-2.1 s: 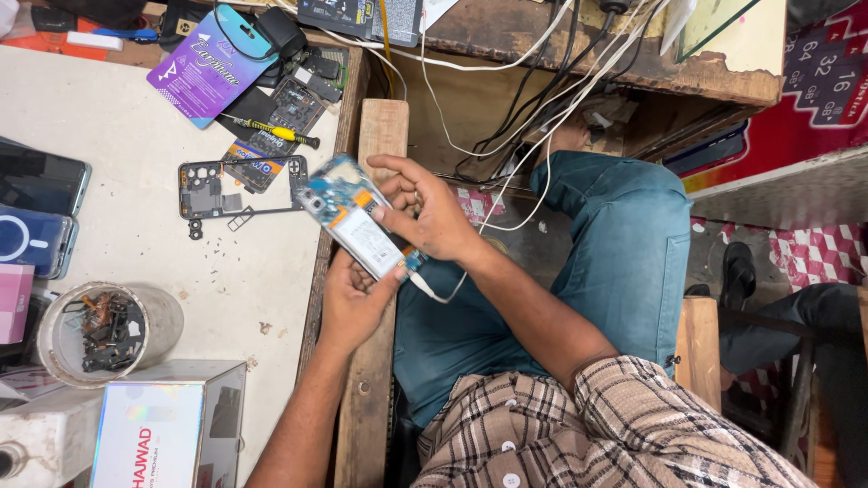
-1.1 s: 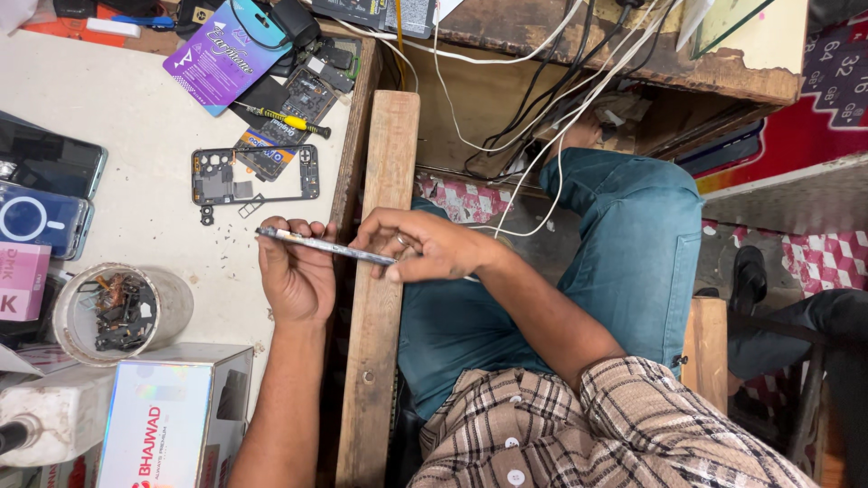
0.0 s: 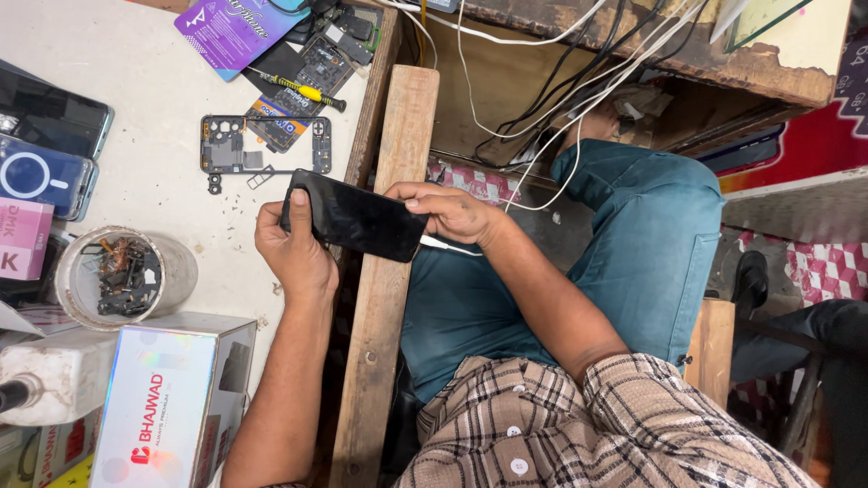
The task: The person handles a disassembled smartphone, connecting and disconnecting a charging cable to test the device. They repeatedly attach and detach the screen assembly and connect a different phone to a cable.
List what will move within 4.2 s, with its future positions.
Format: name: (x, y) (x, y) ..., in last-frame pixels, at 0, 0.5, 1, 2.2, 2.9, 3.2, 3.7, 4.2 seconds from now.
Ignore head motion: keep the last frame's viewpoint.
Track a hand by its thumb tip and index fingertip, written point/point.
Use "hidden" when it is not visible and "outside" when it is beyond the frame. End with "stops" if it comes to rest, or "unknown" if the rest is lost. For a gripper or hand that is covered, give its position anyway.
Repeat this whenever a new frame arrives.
white charging cable: (511, 201) (513, 196) (515, 190) (496, 185) (520, 175) stops
left hand: (296, 194)/(298, 209) (303, 194)/(300, 201) (309, 192)/(315, 190) (309, 200)/(307, 193) (300, 187)/(297, 181) stops
right hand: (411, 206)/(382, 208) (408, 206)/(389, 208) (412, 197)/(397, 197) (411, 200)/(398, 192) (407, 187)/(388, 185) (408, 187)/(389, 185) (410, 189)/(391, 187) (412, 195)/(397, 194)

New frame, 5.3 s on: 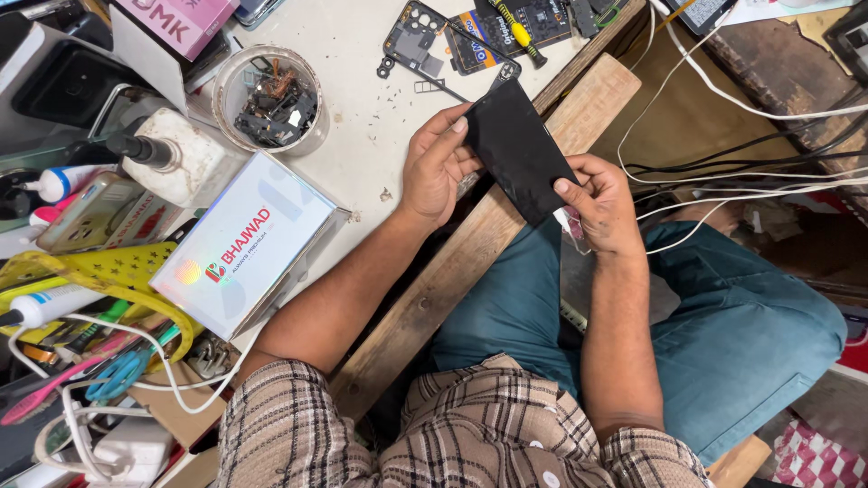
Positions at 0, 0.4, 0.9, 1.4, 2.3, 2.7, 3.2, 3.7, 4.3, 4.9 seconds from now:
disassembled smartphone: (521, 150) (519, 147) (519, 149) (525, 154) (503, 160) (477, 174) (487, 150) (477, 142) (481, 145) (485, 137)
white charging cable: (651, 213) (648, 209) (649, 211) (651, 213) (644, 223) (613, 237) (613, 213) (624, 218) stops
left hand: (460, 122)/(480, 107) (469, 117)/(487, 102) (469, 121)/(488, 107) (492, 135)/(502, 108) (465, 121)/(484, 103) (450, 118)/(485, 88) (497, 146)/(512, 99) (495, 150)/(502, 119) (503, 166)/(514, 135) (513, 173)/(519, 155)
right hand: (556, 184)/(554, 169) (554, 183)/(553, 169) (552, 186)/(548, 172) (555, 186)/(549, 173) (541, 215)/(529, 185) (478, 250)/(496, 166) (481, 215)/(520, 151) (518, 192)/(527, 145) (540, 184)/(539, 158) (536, 189)/(537, 163)

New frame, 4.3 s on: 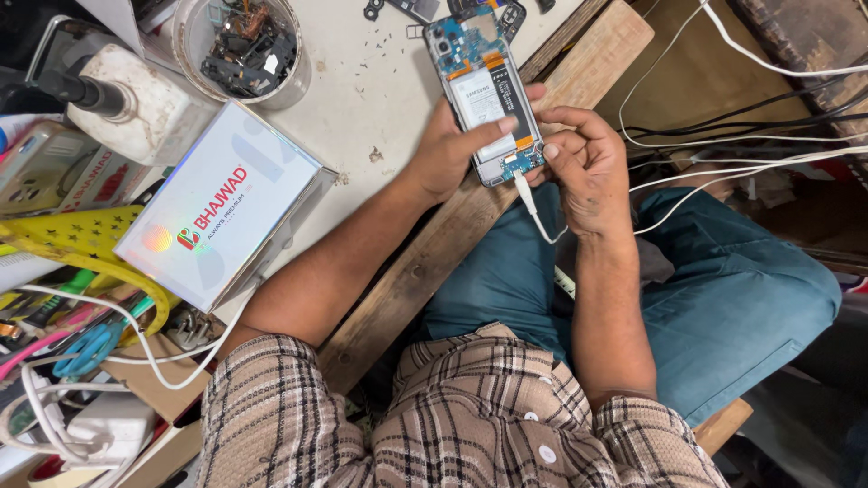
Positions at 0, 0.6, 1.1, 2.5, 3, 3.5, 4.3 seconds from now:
disassembled smartphone: (484, 99) (488, 90) (487, 87) (565, 156) stops
white charging cable: (643, 186) (641, 182) (618, 179) (593, 219) (587, 226) stops
left hand: (508, 123)/(521, 88) (518, 131)/(525, 112) (516, 128)/(528, 106) (559, 214)/(585, 179) (555, 216)/(580, 181) stops
right hand: (546, 145)/(547, 116) (541, 150)/(544, 121) (511, 155)/(544, 112) (610, 134)/(639, 76) (586, 143)/(618, 91) (587, 143)/(620, 92) (600, 143)/(620, 92)

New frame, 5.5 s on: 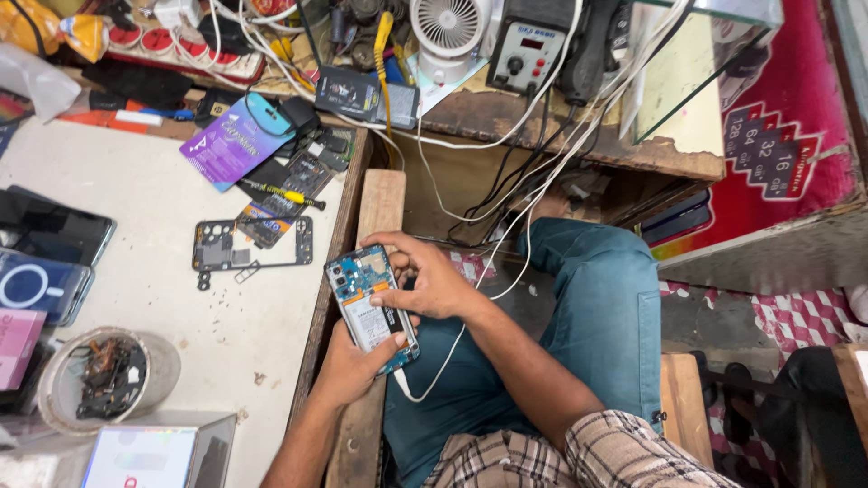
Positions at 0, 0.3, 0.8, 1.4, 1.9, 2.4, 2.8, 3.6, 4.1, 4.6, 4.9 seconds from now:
disassembled smartphone: (373, 309) (372, 313) (381, 307) (382, 302) (378, 300) (392, 293) (392, 294) (393, 299) (362, 285) (304, 287) (275, 308)
white charging cable: (460, 335) (460, 336) (449, 338) (436, 337) (433, 335) (438, 327) (438, 328) (437, 327) (452, 304) (467, 274) (462, 277)
left hand: (401, 335)/(400, 307) (399, 340)/(398, 311) (406, 354)/(401, 311) (410, 351)/(405, 324) (410, 353)/(404, 319) (411, 357)/(396, 310) (415, 356)/(405, 319) (417, 354)/(408, 318) (396, 339)/(386, 306) (355, 324)/(334, 298) (341, 325)/(308, 299)
right hand: (375, 303)/(365, 245) (372, 295)/(365, 250) (393, 285)/(381, 246) (385, 280)/(381, 241) (393, 283)/(380, 240) (393, 268)/(390, 229) (392, 268)/(388, 228) (393, 268)/(389, 228) (454, 241)/(456, 184) (363, 332)/(355, 275) (351, 346)/(335, 287)

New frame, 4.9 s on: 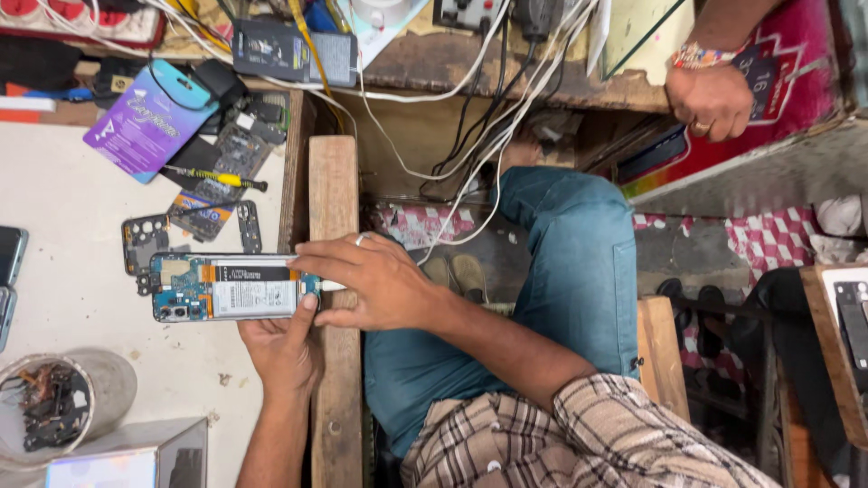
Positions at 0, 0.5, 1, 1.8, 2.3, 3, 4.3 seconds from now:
disassembled smartphone: (233, 287) (240, 307) (235, 306) (238, 303) (236, 302) (282, 290) (335, 252)
white charging cable: (439, 236) (441, 232) (441, 235) (442, 232) (440, 233) (450, 235) (431, 301)
left hand: (312, 297)/(272, 273) (315, 296)/(297, 274) (311, 294)/(287, 275) (309, 293)/(287, 275) (313, 292)/(295, 276) (351, 311)/(338, 289) (360, 310)/(350, 275)
right hand: (323, 320)/(297, 259) (330, 321)/(294, 264) (328, 298)/(324, 275) (327, 293)/(324, 280) (333, 295)/(332, 288) (341, 274)/(340, 249) (346, 246)/(340, 235)

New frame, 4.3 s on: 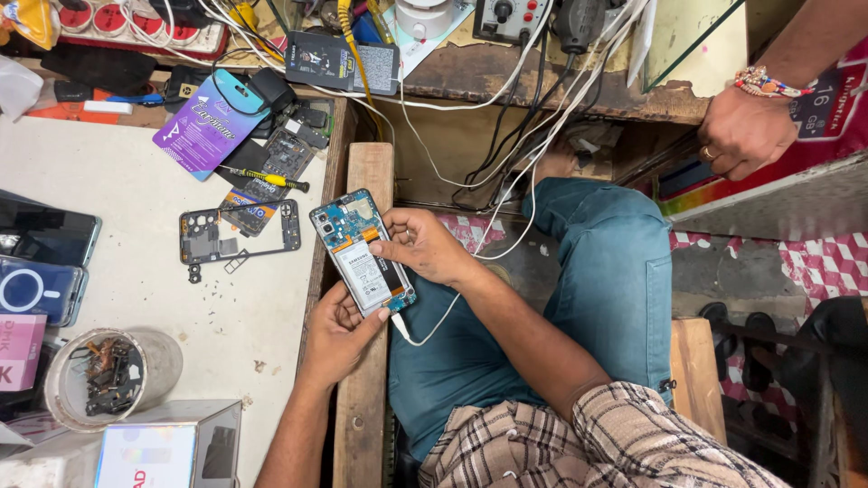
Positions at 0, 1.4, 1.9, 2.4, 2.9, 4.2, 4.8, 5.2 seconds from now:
disassembled smartphone: (362, 255) (358, 255) (341, 248) (339, 250) (337, 251) (360, 264) (326, 289) (283, 308)
white charging cable: (453, 304) (453, 301) (448, 299) (445, 303) (445, 303) (502, 288) (486, 243) (387, 266)
left hand: (384, 311)/(376, 277) (383, 312)/(374, 279) (373, 305)/(362, 276) (372, 305)/(360, 277) (371, 307)/(359, 276) (364, 294)/(358, 267) (330, 287)/(309, 247) (300, 317)/(257, 268)
right hand: (372, 248)/(367, 238) (373, 250)/(369, 240) (368, 258)/(362, 248) (366, 257)/(360, 251) (365, 258)/(358, 251) (390, 266)/(383, 249) (361, 297)/(343, 241) (336, 346)/(313, 277)

